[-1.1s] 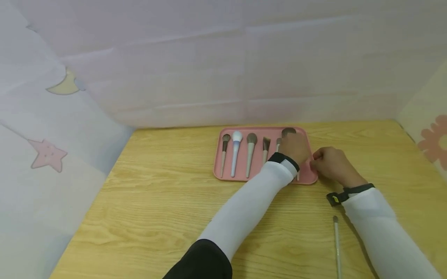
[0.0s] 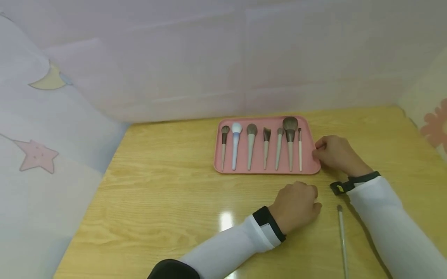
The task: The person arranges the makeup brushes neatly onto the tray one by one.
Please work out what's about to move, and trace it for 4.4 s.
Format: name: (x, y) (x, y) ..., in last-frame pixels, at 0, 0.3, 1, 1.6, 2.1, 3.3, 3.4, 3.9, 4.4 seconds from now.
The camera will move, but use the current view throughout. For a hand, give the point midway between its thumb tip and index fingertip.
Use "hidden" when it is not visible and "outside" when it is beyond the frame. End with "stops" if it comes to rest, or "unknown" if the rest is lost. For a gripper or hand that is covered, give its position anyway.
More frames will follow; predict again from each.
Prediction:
long thin white makeup brush with small gray tip: (343, 241) (343, 241) (345, 223) (342, 224) (339, 224) (335, 226) (335, 226) (327, 205) (309, 150)

